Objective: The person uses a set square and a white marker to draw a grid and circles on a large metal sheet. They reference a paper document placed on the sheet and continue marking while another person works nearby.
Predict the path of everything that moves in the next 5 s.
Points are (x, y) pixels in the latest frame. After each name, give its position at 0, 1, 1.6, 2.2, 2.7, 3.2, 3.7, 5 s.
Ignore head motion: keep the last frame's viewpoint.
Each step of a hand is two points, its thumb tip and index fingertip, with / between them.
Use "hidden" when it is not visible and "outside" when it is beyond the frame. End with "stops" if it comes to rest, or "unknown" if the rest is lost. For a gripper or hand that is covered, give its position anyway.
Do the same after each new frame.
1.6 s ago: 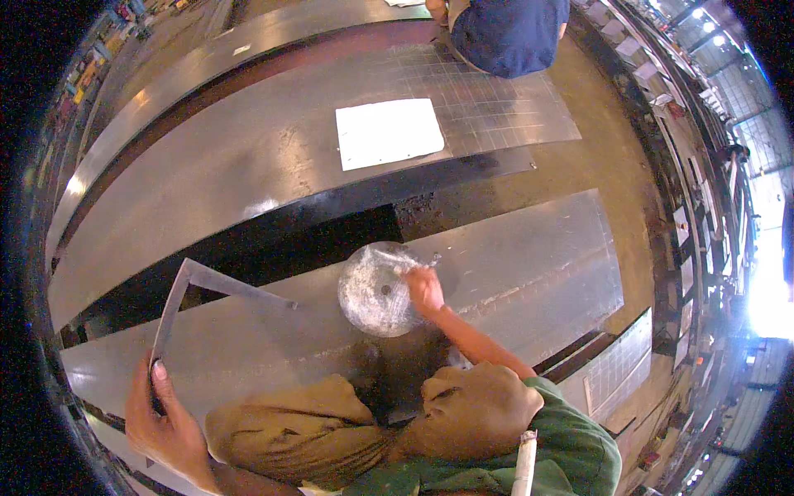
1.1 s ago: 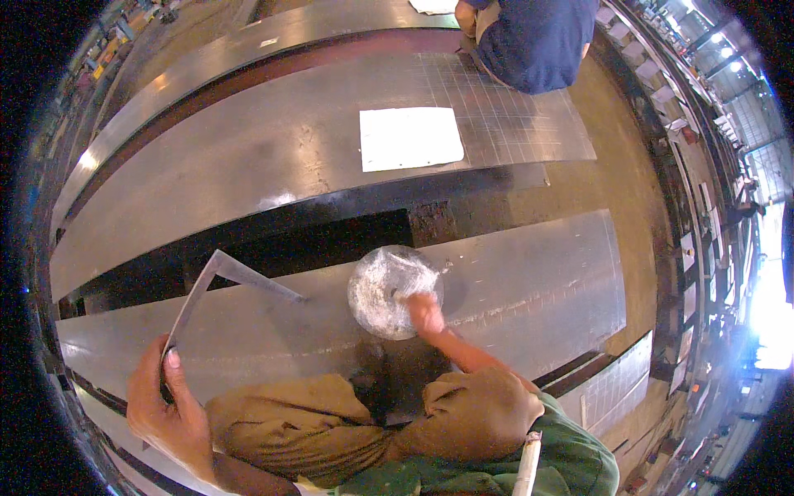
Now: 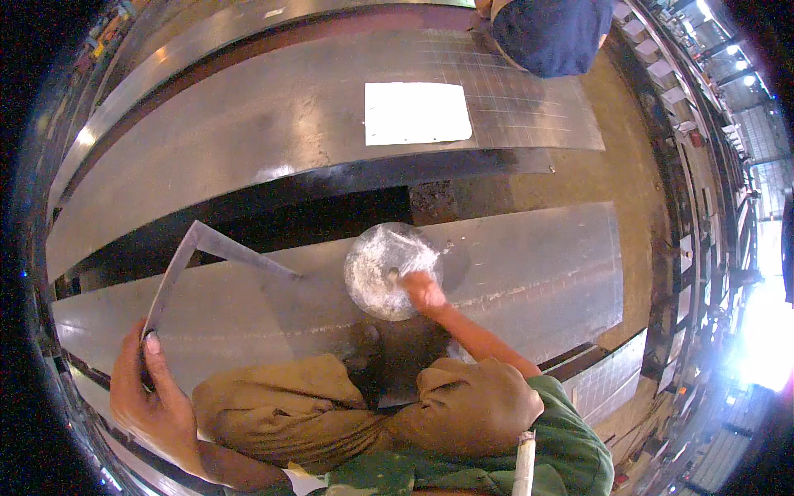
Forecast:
metal L-shaped set square: (198, 234) (206, 246) (214, 247) (206, 255) (210, 255) (209, 238) (205, 232) (212, 244)
white chalk marker stick: hidden (380, 303) (402, 273) (397, 261) (389, 291) stops
white paper document: (417, 113) (417, 113) (417, 113) (417, 113) (417, 113) (417, 113) (400, 101) (392, 110)
left hand: (145, 341)/(138, 322) (145, 350)/(137, 332) (150, 346)/(142, 330) (150, 356)/(142, 344) (152, 354)/(142, 339) (147, 335)/(138, 322) (145, 330)/(135, 317) (152, 344)/(145, 327)
right hand: (409, 280)/(405, 276) (391, 304)/(382, 299) (415, 280)/(411, 275) (410, 274)/(408, 268) (413, 258)/(413, 253) (451, 128)/(474, 125) (420, 162)/(419, 160) (390, 160)/(388, 164)

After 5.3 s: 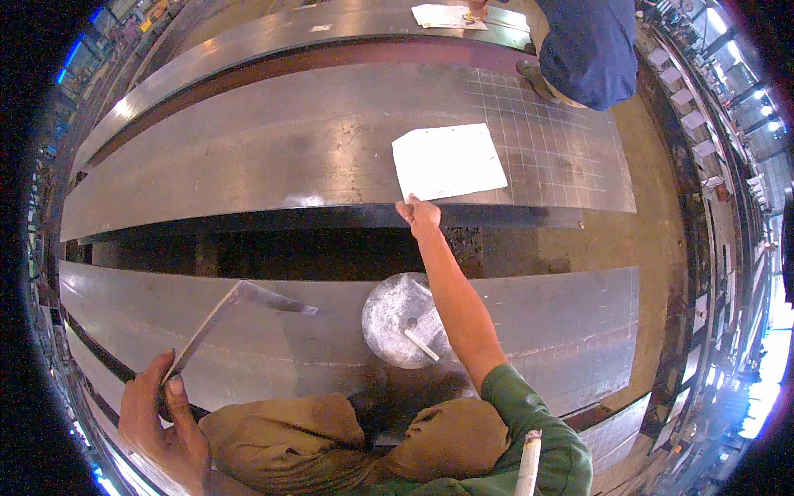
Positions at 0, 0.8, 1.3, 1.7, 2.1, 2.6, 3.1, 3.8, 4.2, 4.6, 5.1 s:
metal L-shaped set square: (242, 291) (201, 285) (75, 324) (135, 391) (130, 436) (126, 413) (168, 374) (256, 243) (160, 230) (197, 356) (439, 251)
white chalk marker stick: (421, 345) (429, 336) (471, 354) (501, 381) (601, 383) (666, 370) (671, 350) (649, 238) (637, 198) (641, 199) (647, 200)
white paper document: (448, 161) (477, 156) stops
lit cigarette: (530, 463) (530, 463) (530, 463) (530, 463) (530, 463) outside (232, 304) (187, 178) (259, 280) (254, 355) (407, 329)
left hand: (166, 380)/(156, 357) (141, 373)/(138, 362) (125, 381)/(159, 409) outside outside outside (242, 408)/(210, 352) (213, 203)/(187, 173) (313, 296)/(285, 236) (334, 407)/(298, 329) (508, 330)/(506, 288)
right hand: (409, 195)/(409, 198) (438, 335)/(441, 325) (484, 329)/(491, 325) (523, 353)/(519, 355) (622, 362)/(617, 364) (652, 371)/(667, 365) (663, 367)/(669, 359) (637, 259)/(636, 254) (621, 218)/(616, 220) stops

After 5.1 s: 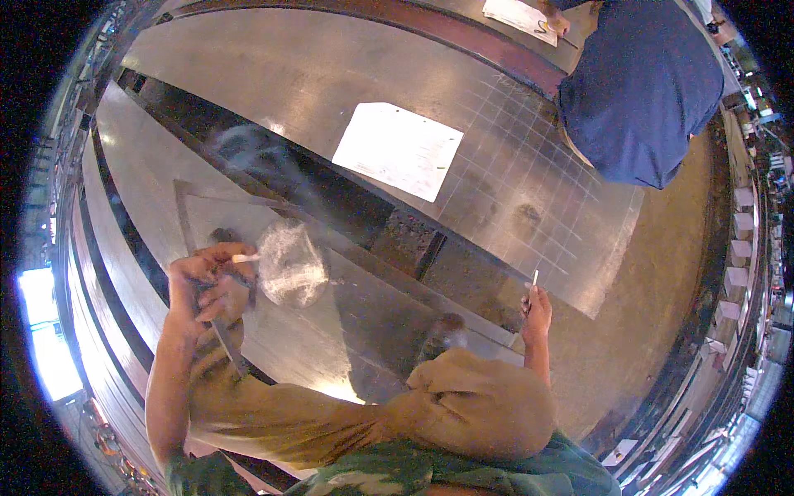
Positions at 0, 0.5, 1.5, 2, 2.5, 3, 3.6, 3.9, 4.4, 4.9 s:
metal L-shaped set square: (185, 195) (267, 224) (331, 286) (334, 268) (297, 208) (302, 210) (308, 211) (314, 217) (320, 221) (316, 225)
white chalk marker stick: (535, 283) (491, 285) (494, 291) (496, 291) (498, 294) (499, 292) (502, 294) (500, 291) (524, 290) (556, 275)
lit cigarette: (246, 258) (284, 300) hidden hidden (308, 284) (308, 282) (309, 276) (308, 285) (310, 291) (306, 292)
left hand: (206, 270)/(244, 250) (270, 288)/(289, 295) (287, 321)/(283, 308) (302, 313)/(291, 299) (309, 276)/(297, 274) (302, 272)/(299, 266) (300, 266)/(308, 268) (306, 270)/(311, 275) (309, 277)/(311, 282) (301, 279)/(304, 283)
right hand: (532, 286)/(525, 285) (493, 289)/(486, 289) (494, 285)/(491, 288) (496, 286)/(494, 289) (498, 290)/(495, 295) (494, 292)/(492, 294) (500, 293)/(497, 296) (499, 291)/(497, 295) (520, 294)/(529, 286) (553, 279)/(562, 270)

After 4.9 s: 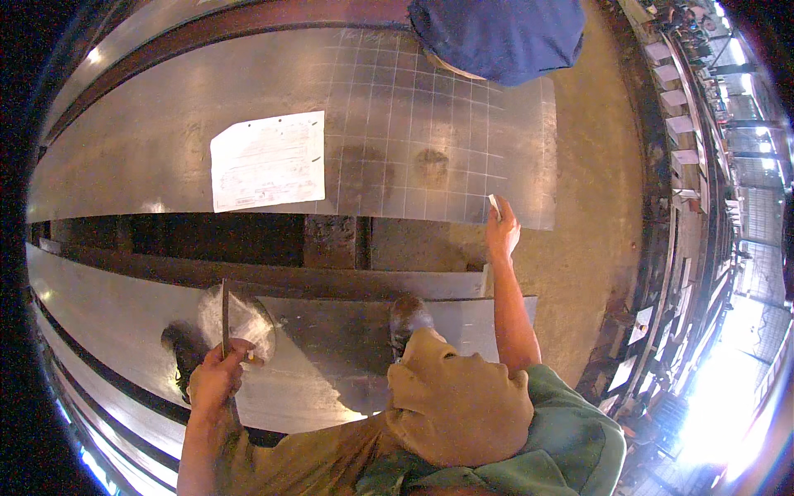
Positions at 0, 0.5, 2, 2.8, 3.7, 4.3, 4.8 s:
white chalk marker stick: (494, 205) (488, 200) (491, 199) (482, 197) (458, 201) (426, 193) (408, 195)
right hand: (493, 209)/(498, 196) (488, 204)/(492, 192) (492, 204)/(495, 192) (485, 202)/(488, 190) (459, 206)/(459, 194) (429, 200)/(426, 183) (413, 203)/(410, 188)

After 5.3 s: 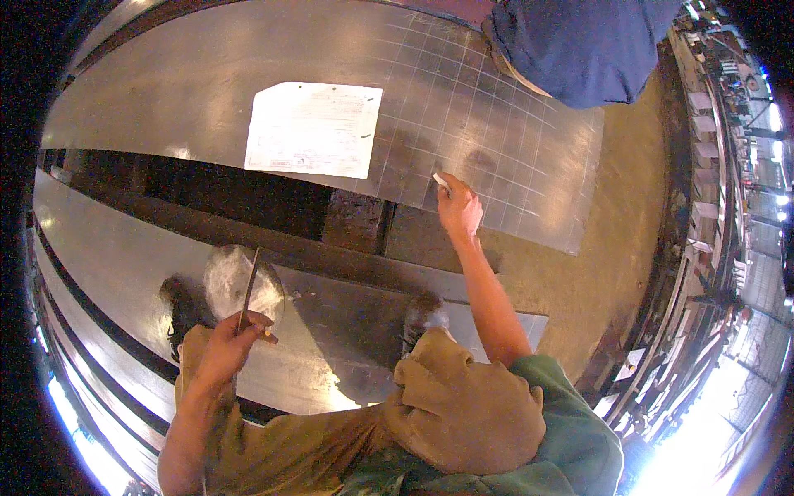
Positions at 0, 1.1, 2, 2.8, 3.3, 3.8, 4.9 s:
metal L-shaped set square: (257, 259) (265, 261) (268, 265) (266, 262) (268, 265) (268, 264) (277, 265)
white chalk marker stick: (440, 182) (413, 165) hidden (417, 174) (409, 182) (421, 168) (377, 164)
right hand: (444, 189)/(444, 174) (417, 177)/(414, 165) (322, 169)/(328, 153) (416, 179)/(420, 167) (414, 186)/(414, 176) (424, 177)/(429, 165) (377, 171)/(379, 160)

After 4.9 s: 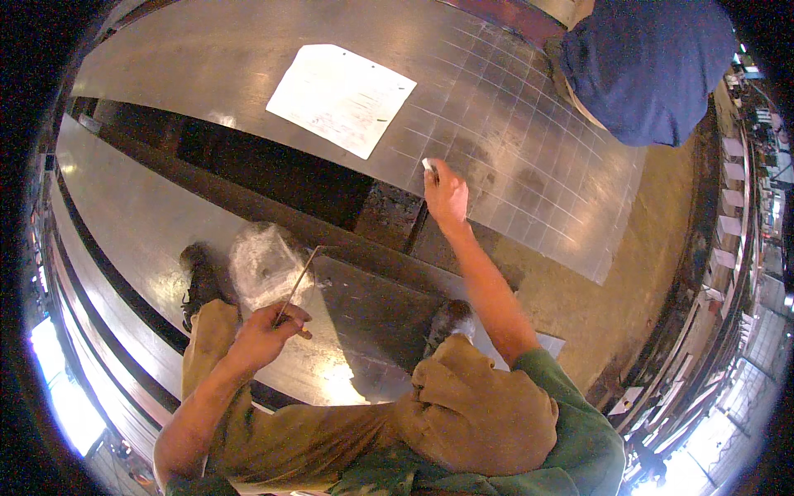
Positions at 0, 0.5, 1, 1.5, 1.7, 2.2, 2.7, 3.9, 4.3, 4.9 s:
metal L-shaped set square: (316, 252) (314, 252) (311, 250) (302, 238) (302, 243) (312, 251) (311, 246) (309, 246) (269, 224) (272, 223)
white chalk marker stick: (428, 166) (425, 167) (426, 207) (466, 221) (468, 197) (459, 176) (474, 186) (495, 227) (482, 224) (480, 220)
lit cigarette: (304, 330) (304, 332) (306, 331) (306, 317) (305, 322) (308, 330) (307, 326) (308, 323) (302, 291) (305, 296)
left hand: (299, 323)/(301, 323) (299, 323)/(301, 324) (301, 319)/(306, 320) (303, 306)/(307, 311) (302, 310)/(307, 314) (300, 325)/(305, 325) (301, 320)/(304, 322) (310, 323)/(306, 317) (304, 304)/(290, 302) (287, 300)/(297, 296)
right hand: (427, 174)/(430, 163) (425, 172)/(425, 163) (426, 214)/(430, 205) (467, 227)/(472, 216) (470, 203)/(475, 193) (460, 182)/(463, 173) (472, 191)/(475, 182) (494, 229)/(500, 225) (482, 227)/(488, 222) (479, 224)/(486, 218)

